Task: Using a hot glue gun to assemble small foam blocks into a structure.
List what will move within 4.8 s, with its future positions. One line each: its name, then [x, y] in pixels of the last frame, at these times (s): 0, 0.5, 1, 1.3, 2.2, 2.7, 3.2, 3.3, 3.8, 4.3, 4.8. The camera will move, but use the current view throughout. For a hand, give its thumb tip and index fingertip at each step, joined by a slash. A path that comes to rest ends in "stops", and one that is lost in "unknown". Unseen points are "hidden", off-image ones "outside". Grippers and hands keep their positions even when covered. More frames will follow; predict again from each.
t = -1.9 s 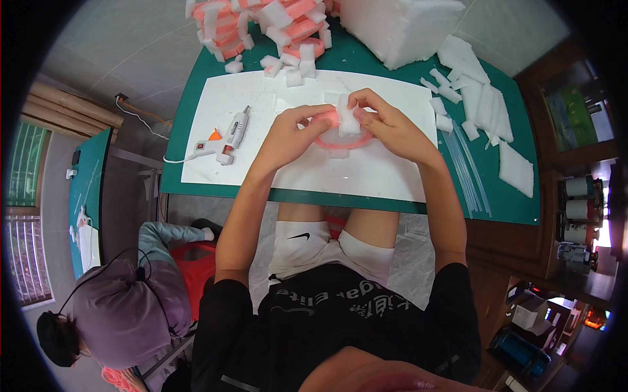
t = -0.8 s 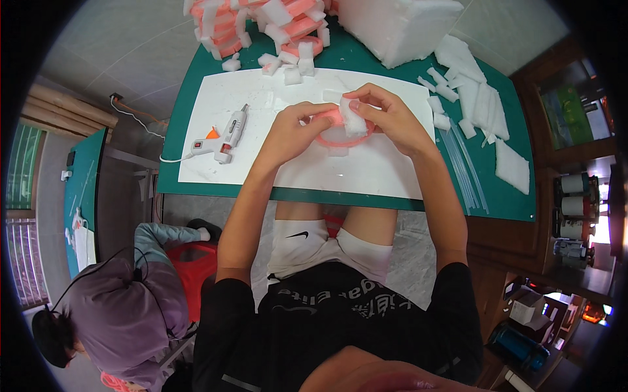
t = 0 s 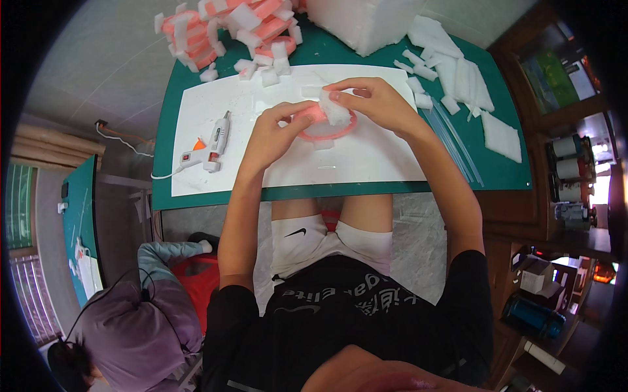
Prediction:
pink foam ring: [326, 122] [320, 122] [316, 123] [316, 122] [323, 122] [322, 119] [311, 111] [308, 111] [303, 114] [292, 112] [310, 108]
small white foam block: [335, 107] [320, 108] [312, 111] [310, 112] [325, 111] [326, 103] [289, 82] [284, 83] [274, 88] [264, 81] [281, 87]
left hand: [309, 118]/[312, 107] [297, 115]/[298, 104] [288, 116]/[291, 104] [286, 115]/[290, 103] [306, 115]/[307, 108] [308, 127]/[307, 98] [290, 124]/[280, 94] [286, 125]/[277, 95] [281, 128]/[275, 100] [271, 121]/[267, 101] [292, 128]/[280, 103]
right hand: [335, 98]/[329, 93] [318, 97]/[314, 94] [311, 102]/[306, 94] [310, 100]/[307, 98] [322, 106]/[318, 98] [326, 96]/[318, 91] [362, 83]/[359, 56] [365, 88]/[365, 59] [370, 96]/[370, 77] [423, 91]/[424, 84] [339, 117]/[335, 96]

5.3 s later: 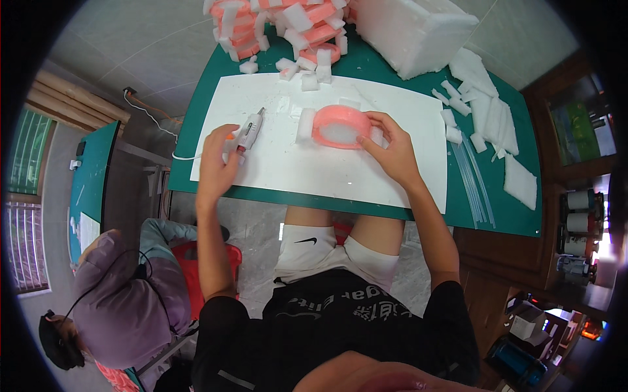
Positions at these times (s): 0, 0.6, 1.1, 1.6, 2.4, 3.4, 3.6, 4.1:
white hot glue gun: [245, 136] [248, 149] [285, 167] [278, 166] [237, 143] stops
small white foam block: [306, 125] [300, 133] [297, 135] [297, 130] [296, 134] hidden hidden hidden
small white foam block: hidden hidden hidden hidden [272, 83] [328, 131] [330, 131] [332, 128]
left hand: [232, 150]/[236, 125] [232, 162]/[236, 143] [264, 169]/[266, 157] [260, 171]/[263, 152] [275, 89]/[279, 77] [331, 141]/[328, 121] [332, 142]/[329, 122] [306, 116]/[305, 104]
right hand: [359, 139]/[365, 117] [353, 145]/[356, 121] [349, 150]/[350, 127] [350, 150]/[351, 126] [352, 146]/[355, 123] [347, 146]/[351, 122] [349, 145]/[352, 122] [352, 143]/[354, 121]

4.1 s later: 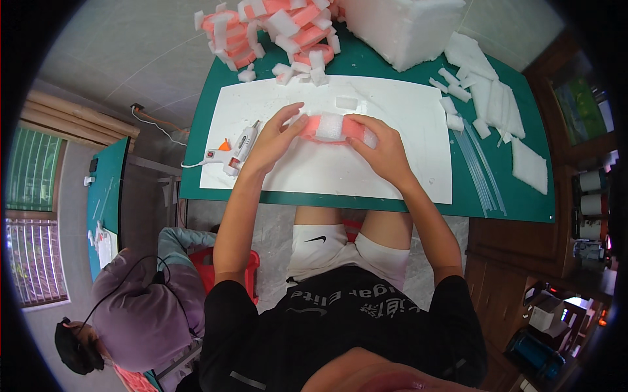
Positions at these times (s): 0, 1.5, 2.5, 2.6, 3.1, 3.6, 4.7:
small white foam block: [330, 126] [326, 116] [331, 122] [330, 120] [330, 120] [332, 114] [339, 112]
left hand: [303, 117]/[303, 106] [308, 114]/[310, 114] [313, 121]/[315, 112] [312, 121]/[313, 112] [310, 120]/[315, 113] [301, 118]/[310, 110] [298, 130]/[308, 114]
right hand: [350, 140]/[350, 118] [348, 133]/[348, 108] [351, 136]/[341, 113] [350, 135]/[340, 112] [352, 134]/[340, 109] [351, 130]/[340, 105] [354, 130]/[347, 104]

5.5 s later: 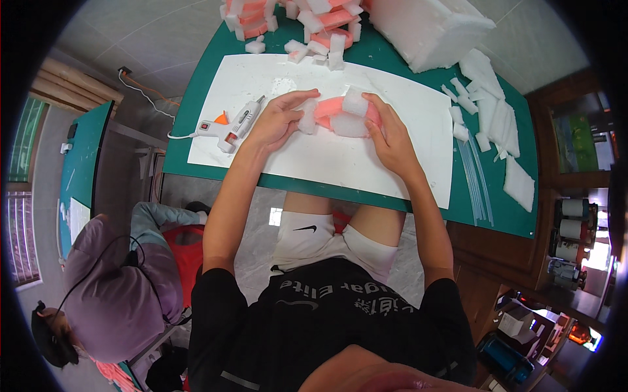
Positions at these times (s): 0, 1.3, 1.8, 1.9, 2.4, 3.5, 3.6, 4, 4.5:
small white foam block: [307, 117] [315, 123] [316, 120] [317, 119] [318, 116] hidden hidden hidden [323, 106]
small white foam block: [355, 102] [354, 104] [350, 106] [351, 106] [354, 107] [350, 107] [353, 107] [349, 108] [373, 91]
left hand: [305, 113]/[317, 96] [321, 101]/[327, 90] [330, 110]/[330, 89] [328, 111]/[329, 89] [320, 97]/[329, 90] [342, 97]/[334, 89] [345, 99]/[337, 90] [344, 101]/[337, 92] [325, 66]/[332, 76]
right hand: [371, 123]/[366, 96] [370, 124]/[365, 97] [368, 126]/[363, 99] [369, 126]/[364, 99] [369, 127]/[364, 100] [364, 130]/[363, 97] [362, 131]/[363, 97] [356, 134]/[359, 100] [377, 111]/[377, 90]

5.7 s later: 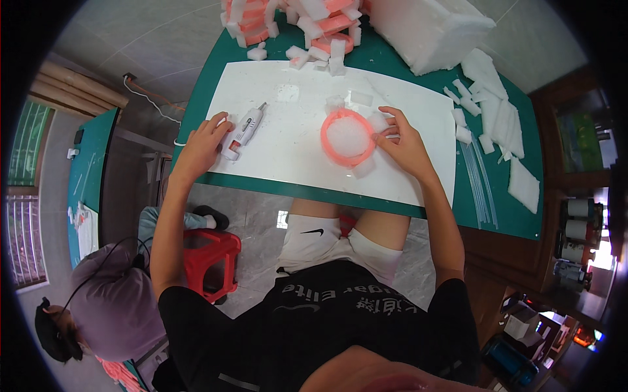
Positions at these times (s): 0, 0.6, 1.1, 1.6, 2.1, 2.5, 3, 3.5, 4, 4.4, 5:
pink foam ring: [348, 137] [359, 137] [359, 141] [359, 140] [372, 137] [369, 129] [368, 126] [367, 129] [354, 137] stops
white hot glue gun: [241, 133] [282, 174] [291, 176] [286, 170] [246, 141] stops
small white foam block: [336, 103] [345, 104] [341, 109] [343, 107] [359, 102] [358, 93] [365, 89] [368, 92] [357, 101] [359, 103] [358, 106]
small white foam block: [378, 121] [384, 122] [383, 124] [384, 123] [396, 125] [395, 121] [401, 121] [402, 127] [385, 137] [384, 142] [386, 144]
small white foam block: [299, 60] [299, 60] [299, 60] [299, 60] [299, 60] [300, 53] [317, 107] [334, 128] [320, 132] stops
left hand: [214, 146]/[229, 126] [250, 174]/[272, 158] [255, 174]/[276, 163] [244, 174]/[273, 157] [220, 137]/[238, 118] [299, 59]/[294, 48] [309, 117]/[302, 104] [330, 139]/[326, 127] [321, 147]/[316, 133] [318, 157]/[304, 127] [337, 183]/[316, 120]
right hand: [374, 137]/[382, 110] [380, 135]/[389, 110] [379, 136]/[388, 111] [379, 136]/[387, 113] [393, 137]/[399, 116] [390, 132]/[395, 113] [392, 131]/[405, 110] [390, 135]/[409, 116] [381, 152]/[393, 134] [393, 154]/[398, 139] [395, 144]/[363, 99]

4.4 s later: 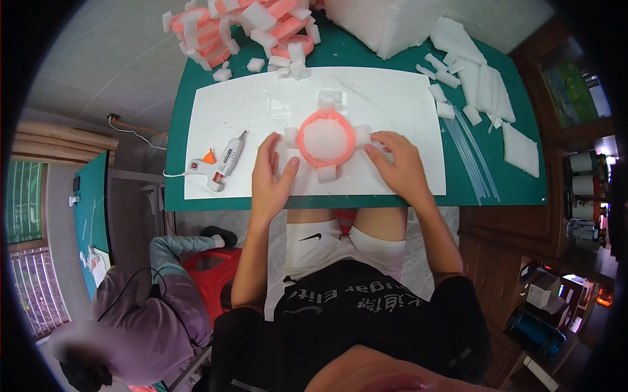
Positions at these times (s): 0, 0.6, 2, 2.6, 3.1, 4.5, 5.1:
pink foam ring: [326, 139] [328, 141] [327, 148] [327, 150] [325, 147] [314, 141] outside
small white foam block: [327, 102] [327, 105] [329, 115] [330, 119] [328, 114] [312, 100] hidden
small white foam block: [361, 136] [364, 137] [363, 147] [362, 150] [361, 148] [356, 138] outside
small white foam block: [290, 138] [295, 140] hidden hidden hidden [272, 141] [125, 7]
left hand: [297, 165]/[278, 138] [322, 186]/[287, 129] [313, 186]/[292, 136] [310, 187]/[293, 137] [309, 185]/[288, 133] [277, 155]/[259, 128] [129, 15]/[125, 5]
right hand: [373, 147]/[376, 130] [375, 135]/[332, 97] [371, 147]/[333, 109] [372, 147]/[333, 113] [371, 145]/[333, 109] [366, 155]/[366, 130] outside

